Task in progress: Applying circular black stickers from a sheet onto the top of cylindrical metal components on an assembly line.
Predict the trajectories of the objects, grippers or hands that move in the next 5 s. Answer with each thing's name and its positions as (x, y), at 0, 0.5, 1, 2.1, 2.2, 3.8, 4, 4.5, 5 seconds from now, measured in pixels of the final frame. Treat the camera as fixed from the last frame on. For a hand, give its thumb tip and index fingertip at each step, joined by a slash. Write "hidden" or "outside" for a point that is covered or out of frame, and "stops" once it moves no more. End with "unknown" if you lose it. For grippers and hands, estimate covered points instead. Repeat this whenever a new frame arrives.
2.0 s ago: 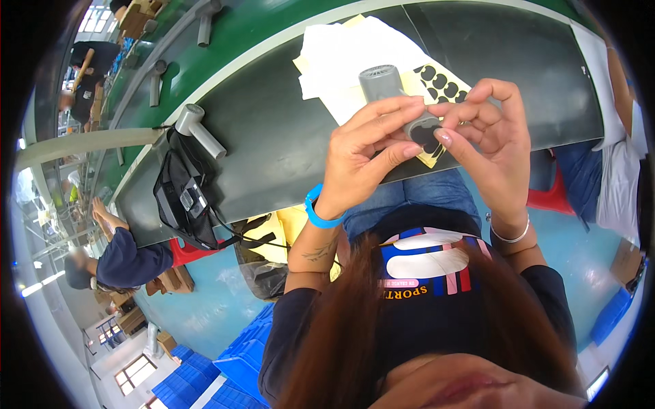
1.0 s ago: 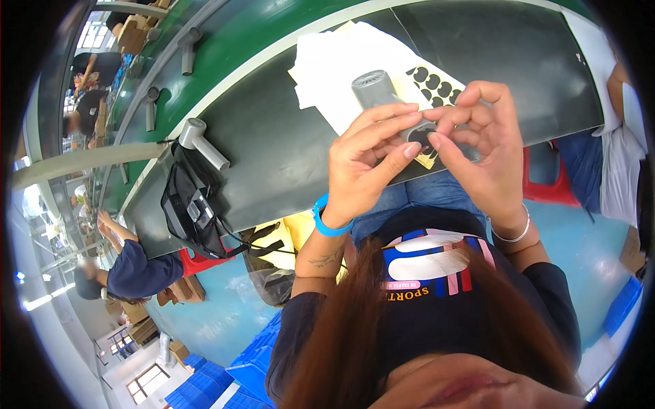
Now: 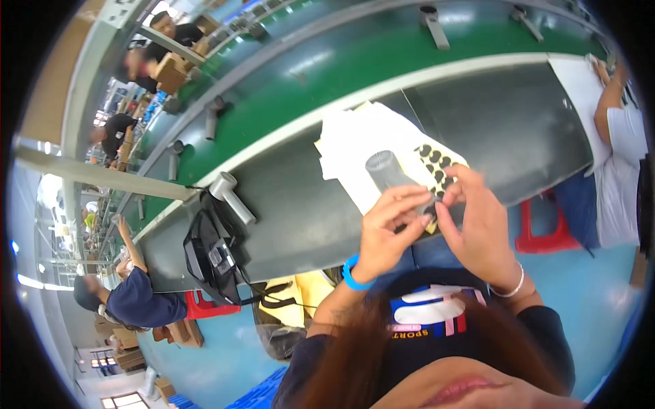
gray hair dryer housing: (397, 182) (373, 167) (344, 75) hidden hidden (268, 78) stops
gray hair dryer housing: (434, 27) (434, 27) (434, 27) hidden hidden (345, 75) (347, 154) (374, 182) (379, 186)
round black sticker: (429, 211) (358, 192) (353, 90) hidden hidden hidden hidden hidden hidden
round black sticker: hidden (381, 216) (381, 216) (376, 214) (377, 214) (386, 10) (376, 107) (407, 168) (419, 198)
left hand: (422, 218)/(425, 194) (373, 190)/(374, 178) (366, 97)/(359, 78) (385, 174)/(378, 132) (386, 173)/(378, 130) (368, 160)/(333, 118) (377, 174)/(363, 133) (387, 195)/(380, 167) (400, 206)/(396, 176)
right hand: (444, 204)/(452, 168) (413, 207)/(412, 188) (424, 167)/(424, 153) (391, 212)/(389, 206) (391, 212)/(390, 207) (394, 57)/(402, 18) (404, 145)/(397, 108) (425, 169)/(427, 159) (440, 194)/(450, 161)

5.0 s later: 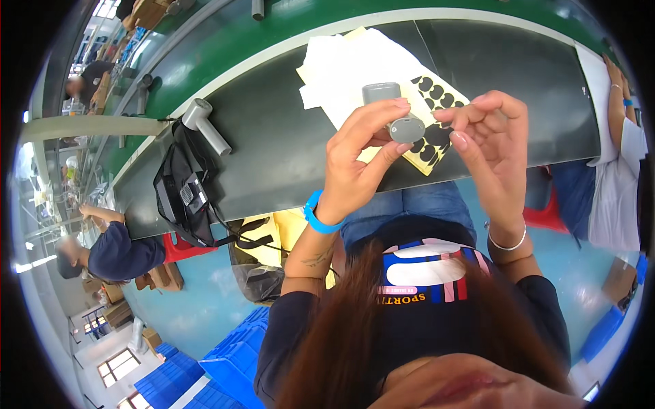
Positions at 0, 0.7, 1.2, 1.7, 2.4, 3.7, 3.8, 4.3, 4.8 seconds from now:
gray hair dryer housing: (391, 108) (400, 109) (410, 106) (411, 105) (418, 105) (425, 106) (418, 109) (380, 115) (330, 101)
round black sticker: (437, 134) (424, 145) (424, 146) (424, 146) (425, 147) (428, 148) (425, 149) (394, 138) (379, 136)
left hand: (402, 143)/(404, 106) (416, 165)/(419, 120) (415, 161)/(421, 120) (414, 159)/(419, 121) (414, 160)/(422, 123) (415, 155)/(425, 129) (413, 154)/(422, 129) (375, 131)/(391, 116) (390, 139)/(378, 117)
right hand: (456, 136)/(474, 100) (444, 148)/(460, 113) (446, 147)/(460, 114) (445, 146)/(460, 115) (445, 148)/(459, 113) (448, 145)/(466, 105) (451, 146)/(464, 104) (413, 136)/(385, 108) (393, 134)/(375, 105)

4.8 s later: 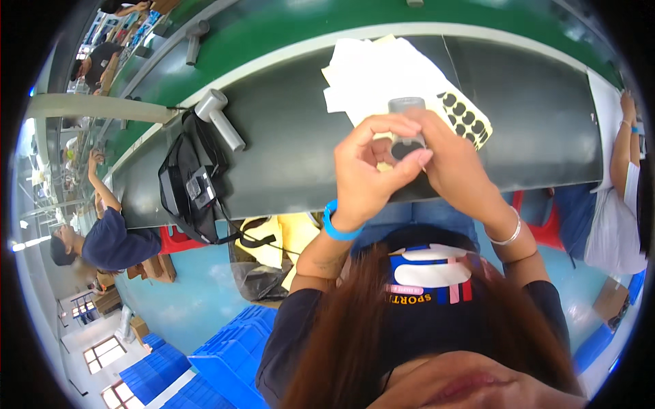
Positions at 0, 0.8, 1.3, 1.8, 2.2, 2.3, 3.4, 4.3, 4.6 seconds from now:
gray hair dryer housing: (408, 123) outside outside outside stops
white cloth: (376, 72) (376, 72) (376, 72) (295, 114) (227, 161) (247, 163) (280, 339) (412, 113) (414, 114)
yellow sticker backing sheets: (389, 107) (389, 107) (389, 107) (303, 78) (279, 137) (302, 132) (292, 283) hidden hidden
round black sticker: hidden hidden hidden hidden hidden hidden (395, 53) (419, 37) (430, 58)
left hand: (419, 154)/(411, 132) (384, 144)/(361, 93) (404, 126)/(403, 89) (284, 93)/(275, 83) (266, 165)/(235, 154) (300, 172)/(266, 164) (257, 318)/(251, 327) (423, 157)/(431, 129) (293, 31)/(275, 35)
right hand: (419, 149)/(406, 119) outside (458, 114)/(455, 105) (458, 108)/(456, 96) (380, 125)/(365, 89) (351, 165)/(330, 112) (398, 55)/(402, 46) (425, 35)/(424, 31) (479, 58)/(480, 51)

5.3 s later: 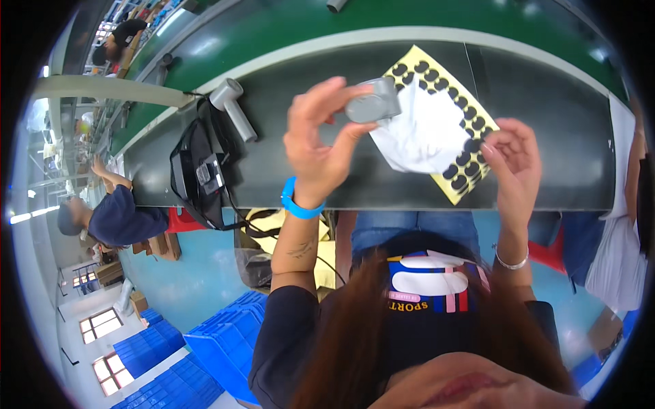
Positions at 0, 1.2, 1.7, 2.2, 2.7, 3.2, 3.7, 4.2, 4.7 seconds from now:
gray hair dryer housing: (374, 101) (415, 135) (417, 135) (418, 135) (414, 133) (410, 131) (396, 51) (386, 8) outside
round black sticker: (474, 146) (437, 164) (438, 164) (437, 164) (440, 165) (413, 145) (391, 61) hidden hidden
left hand: (369, 117)/(339, 79) (429, 178)/(430, 140) stops
right hand: (485, 148)/(496, 122) (457, 167)/(486, 131) (459, 167)/(486, 133) (457, 166)/(484, 134) (457, 166)/(487, 132) (446, 161)/(442, 129) (443, 139)/(437, 116) (432, 73)/(428, 67) (403, 74)/(407, 67)

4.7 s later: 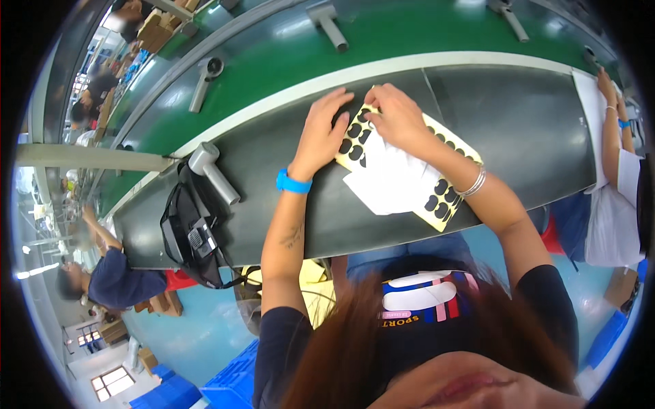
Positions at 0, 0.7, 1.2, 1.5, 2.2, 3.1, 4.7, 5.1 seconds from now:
gray hair dryer housing: (510, 19) (510, 19) (491, 10) (486, 12) (462, 204) (403, 214) stops
round black sticker: hidden (462, 22) (488, 2) outside (403, 137) (429, 218) (426, 222) (426, 223)
left hand: (346, 117)/(350, 97) (367, 158)/(360, 112) (366, 160)/(359, 113) (365, 158)/(358, 111) (388, 183)/(381, 145) (414, 223)/(417, 195) (420, 233)/(420, 196) (419, 233)/(420, 198)
right hand: (368, 112)/(370, 105) (467, 22)/(468, 22) (491, 31)/(508, 23) (481, 9)/outside (398, 196)/(423, 157) (445, 219)/(472, 184) (443, 222)/(468, 192) (444, 223)/(467, 193)

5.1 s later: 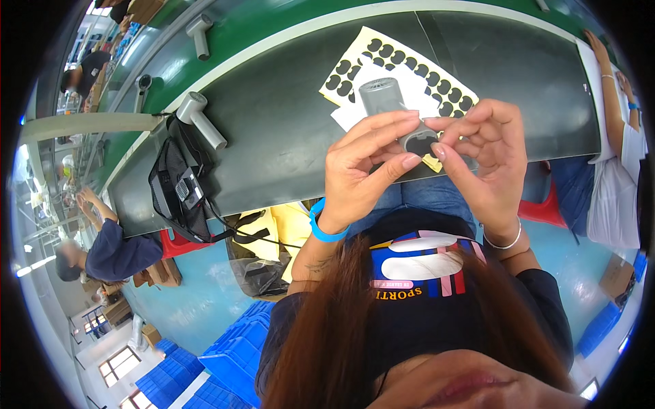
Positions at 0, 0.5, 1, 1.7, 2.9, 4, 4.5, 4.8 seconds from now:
gray hair dryer housing: (393, 109) (409, 107) (422, 111) (363, 129) outside outside stops
round black sticker: (421, 145) (420, 147) (423, 148) (401, 146) hidden hidden hidden hidden
left hand: (414, 161)/(413, 120) (415, 156)/(417, 126) (417, 157)/(419, 130) (399, 148)/(400, 123) (351, 125)/(350, 109) (367, 118)/(339, 86) (362, 121)/(332, 89) (361, 122)/(335, 91)
right hand: (442, 148)/(466, 112) (440, 151)/(463, 115) (445, 149)/(464, 120) (441, 132)/(438, 96) outside (347, 74)/(347, 71) outside outside

